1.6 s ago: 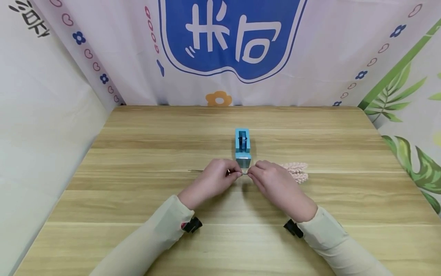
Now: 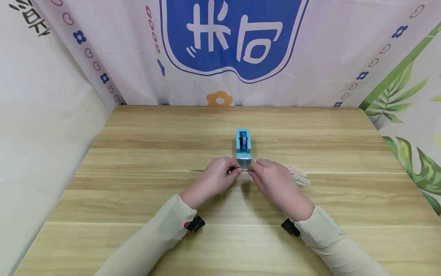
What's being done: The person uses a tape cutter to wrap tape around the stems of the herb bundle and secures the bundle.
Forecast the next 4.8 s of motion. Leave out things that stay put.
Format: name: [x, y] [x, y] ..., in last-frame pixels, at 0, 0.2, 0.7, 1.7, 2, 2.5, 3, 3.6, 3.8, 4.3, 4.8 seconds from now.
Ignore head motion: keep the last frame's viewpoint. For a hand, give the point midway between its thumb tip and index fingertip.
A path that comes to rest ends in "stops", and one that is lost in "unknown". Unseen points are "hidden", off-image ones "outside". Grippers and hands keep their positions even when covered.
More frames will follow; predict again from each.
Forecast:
pink and pale green herb bundle: [297, 176] [296, 175] [295, 172] [295, 171] [296, 176] [294, 173] [292, 172] [291, 165] [291, 164] [295, 166] [295, 168]

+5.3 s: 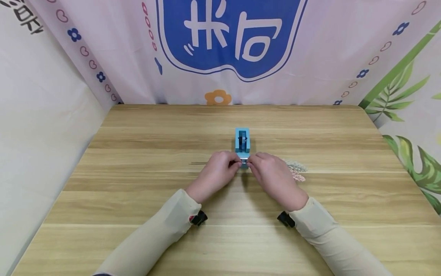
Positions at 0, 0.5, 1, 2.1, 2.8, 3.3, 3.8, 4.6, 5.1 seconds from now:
left hand: [236, 165] [235, 164] [235, 164] [233, 147] [234, 147] [234, 147] [233, 149] [230, 170] [231, 170]

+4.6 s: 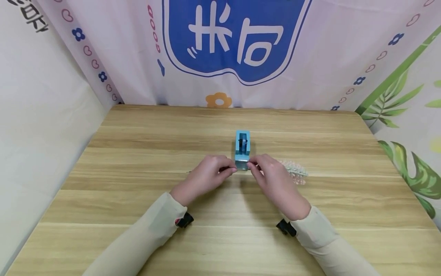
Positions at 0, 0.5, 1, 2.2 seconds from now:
right hand: [241, 165] [239, 171] [238, 170] [242, 181]

